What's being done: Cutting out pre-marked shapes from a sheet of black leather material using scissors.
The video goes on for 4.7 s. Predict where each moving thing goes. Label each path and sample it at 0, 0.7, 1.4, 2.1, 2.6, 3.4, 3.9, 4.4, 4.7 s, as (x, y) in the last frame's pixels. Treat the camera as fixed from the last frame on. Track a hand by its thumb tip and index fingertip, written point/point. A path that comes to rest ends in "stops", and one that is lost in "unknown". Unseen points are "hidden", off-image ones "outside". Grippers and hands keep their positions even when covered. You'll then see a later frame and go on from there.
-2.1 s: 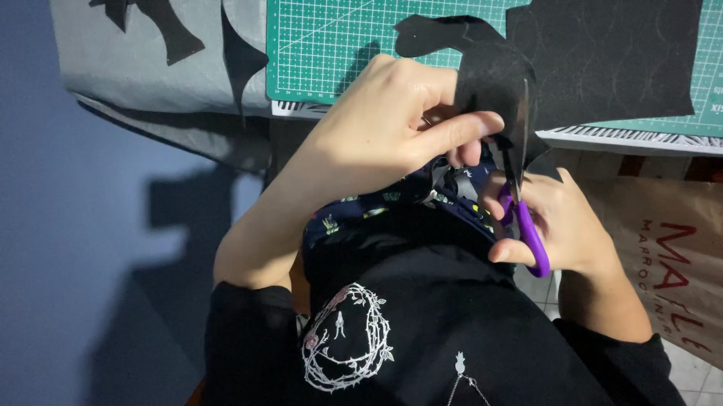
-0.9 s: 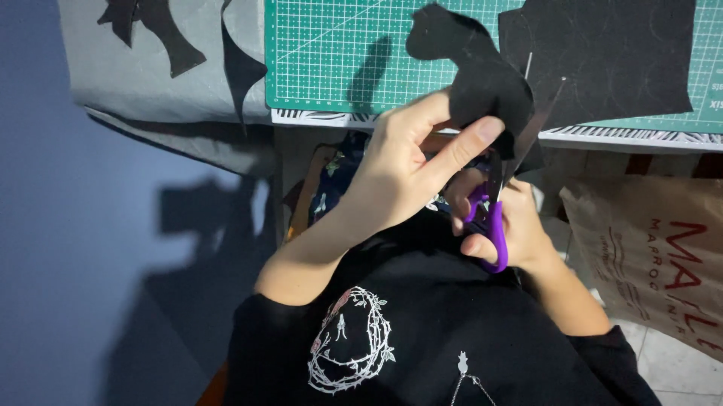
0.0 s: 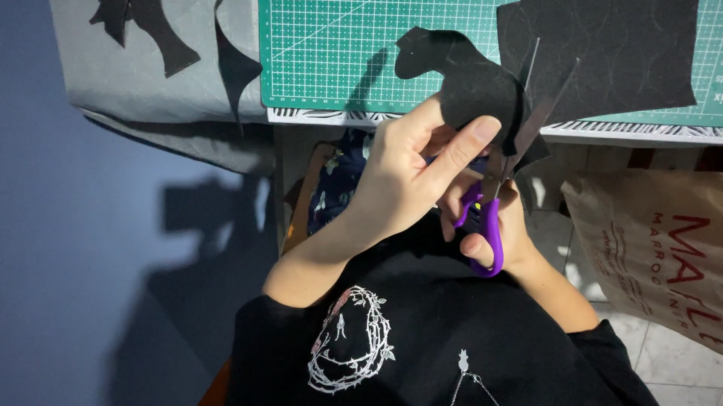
purple-handled scissors: (497, 183) (497, 188) (506, 185) (508, 191) (515, 186) (516, 194) (519, 190) stops
small curvy black leather piece: (477, 86) (475, 89) (463, 71) (482, 76) (488, 78) (491, 82) (499, 85) stops
left hand: (488, 142)/(494, 130) (484, 130)/(478, 123) (490, 138)/(473, 102) (485, 130)/(458, 76) (492, 136)/(457, 106) (485, 140)/(461, 53) (494, 146)/(473, 72) (491, 149)/(475, 69) (486, 140)/(468, 43)
right hand: (461, 246)/(459, 218) (457, 253)/(465, 229) (472, 250)/(473, 223) (469, 257)/(485, 238) (482, 258)/(495, 233) (477, 262)/(505, 245) (487, 265)/(505, 236) (487, 268)/(516, 243) (487, 268)/(517, 241)

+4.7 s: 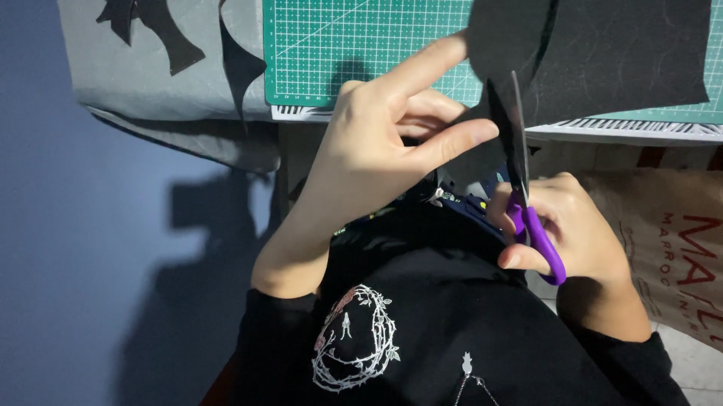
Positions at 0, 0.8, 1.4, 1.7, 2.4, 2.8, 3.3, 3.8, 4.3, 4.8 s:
purple-handled scissors: (523, 192) (525, 187) (523, 184) (525, 184) (522, 184) (508, 202) (520, 137) stops
small curvy black leather piece: (502, 79) (519, 83) (532, 85) (533, 84) (524, 88) (507, 96) (504, 105) (502, 100) (512, 106) (513, 104)
left hand: (484, 137)/(465, 40) (486, 145)/(487, 32) (493, 147)/(510, 34) (492, 149)/(513, 35) (488, 135)/(494, 47) (488, 140)/(482, 111) (490, 142)/(480, 138) (491, 139)/(478, 123) (496, 129)/(477, 140) (495, 129)/(476, 140)
right hand: (488, 267)/(518, 239) (496, 264)/(519, 236) (508, 272)/(514, 231) (501, 262)/(522, 232) (492, 259)/(520, 232) (471, 246)/(486, 221) (467, 231)/(478, 211) (460, 223)/(468, 212) (459, 216)/(466, 201) (461, 214)/(475, 210)

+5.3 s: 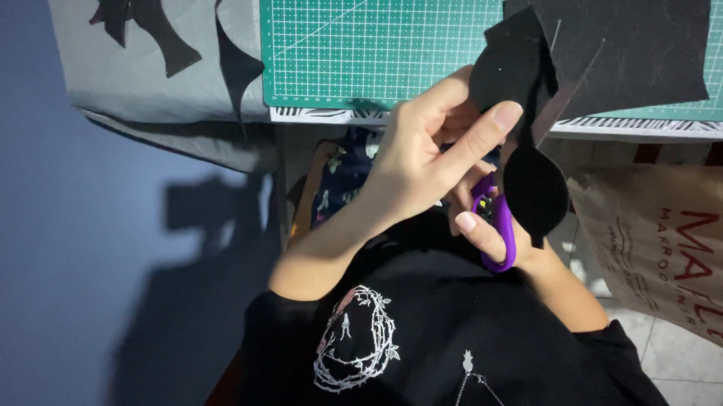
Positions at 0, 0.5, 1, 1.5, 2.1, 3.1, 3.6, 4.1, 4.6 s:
purple-handled scissors: (508, 160) (506, 167) (505, 167) (511, 169) (536, 144) (526, 164) (525, 176) (525, 176) (531, 175)
left hand: (509, 125)/(511, 113) (505, 138)/(510, 110) (498, 130)/(501, 97) (507, 138)/(508, 93) (504, 135)/(506, 109) (509, 134)/(510, 127) (508, 134)/(492, 150) (508, 131)/(468, 156) (512, 135)/(495, 158)
right hand: (458, 221)/(465, 209) (458, 219)/(455, 200) (462, 216)/(464, 193) (469, 211)/(468, 193) (475, 214)/(476, 211) (485, 219)/(488, 211) (487, 229)/(496, 219) (483, 225)/(487, 206) (490, 222)/(492, 206)

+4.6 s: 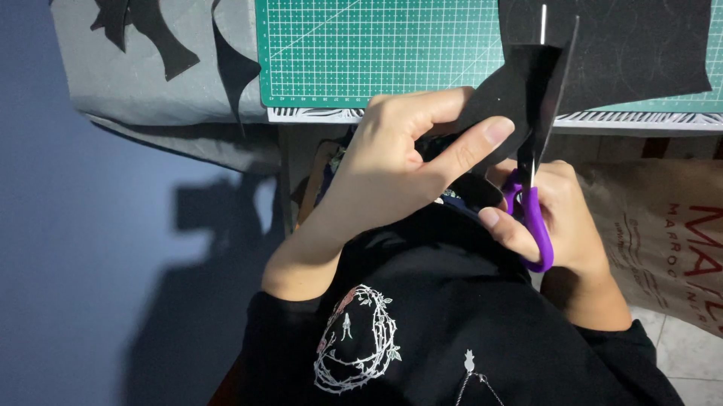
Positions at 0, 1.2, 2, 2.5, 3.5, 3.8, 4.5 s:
purple-handled scissors: (530, 171) (527, 173) (534, 179) (537, 177) (531, 176) (520, 190) (508, 176)
small curvy black leather piece: (508, 106) (504, 145) (501, 154) (495, 164) (504, 163) (501, 166) (495, 155)
left hand: (502, 132)/(488, 155) (508, 127)/(494, 139) (502, 131)/(480, 148) (502, 142)/(478, 159) (513, 126)/(509, 139) (507, 126)/(507, 139) (499, 114)/(498, 127)
right hand: (489, 220)/(491, 204) (486, 221)/(494, 212) (498, 227)/(514, 226) (507, 228)/(524, 221) (492, 230)/(501, 219) (477, 219)/(479, 197) (467, 196)/(475, 200)

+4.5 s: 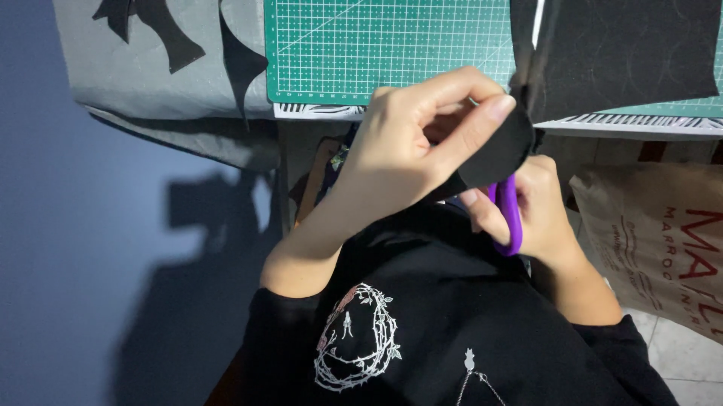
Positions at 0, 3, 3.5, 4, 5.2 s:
purple-handled scissors: (511, 175) (655, 73) (640, 70) (622, 93) (584, 248)
large marked black leather sheet: (619, 50) (619, 50) (619, 50) (619, 50) (584, 19)
right hand: (469, 195)/(477, 199) (617, 121)/(671, 59) (612, 126)/(659, 58) (601, 153)/(638, 82) (586, 314)/(553, 286)

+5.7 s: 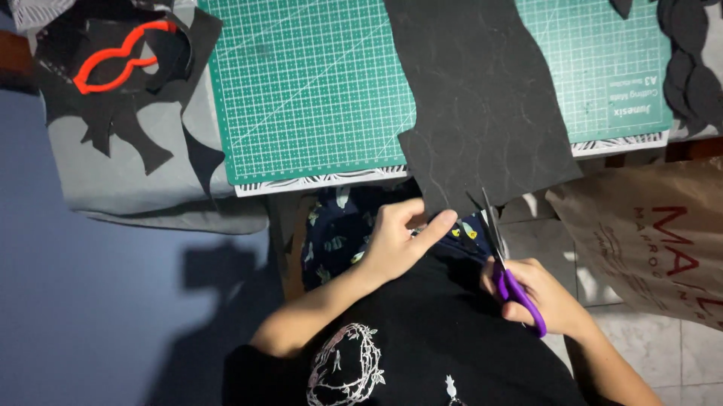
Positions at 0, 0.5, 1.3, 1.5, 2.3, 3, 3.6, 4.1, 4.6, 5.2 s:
purple-handled scissors: (500, 263) (494, 252) (494, 252) (494, 252) (496, 246) stops
large marked black leather sheet: (480, 96) (474, 104) (469, 108) (467, 109) (473, 116) (472, 121) (465, 124) (465, 126) (459, 129) (458, 131)
left hand: (449, 217)/(424, 236) (463, 195)/(462, 203) (463, 200)/(462, 217) (463, 201)/(461, 220) (469, 209)/(462, 224) (464, 206)/(460, 205) (452, 194)/(449, 189) (458, 206)/(454, 195) (457, 199)/(450, 209) (467, 200)/(441, 228)
right hand: (509, 316)/(494, 297) (481, 298)/(491, 287) (480, 296)/(492, 288) (479, 295)/(493, 289) (481, 291)/(495, 284) (482, 290)/(494, 283) (481, 292)/(495, 287) (481, 291)/(503, 287) (484, 293)/(501, 288) (483, 293)/(511, 289)

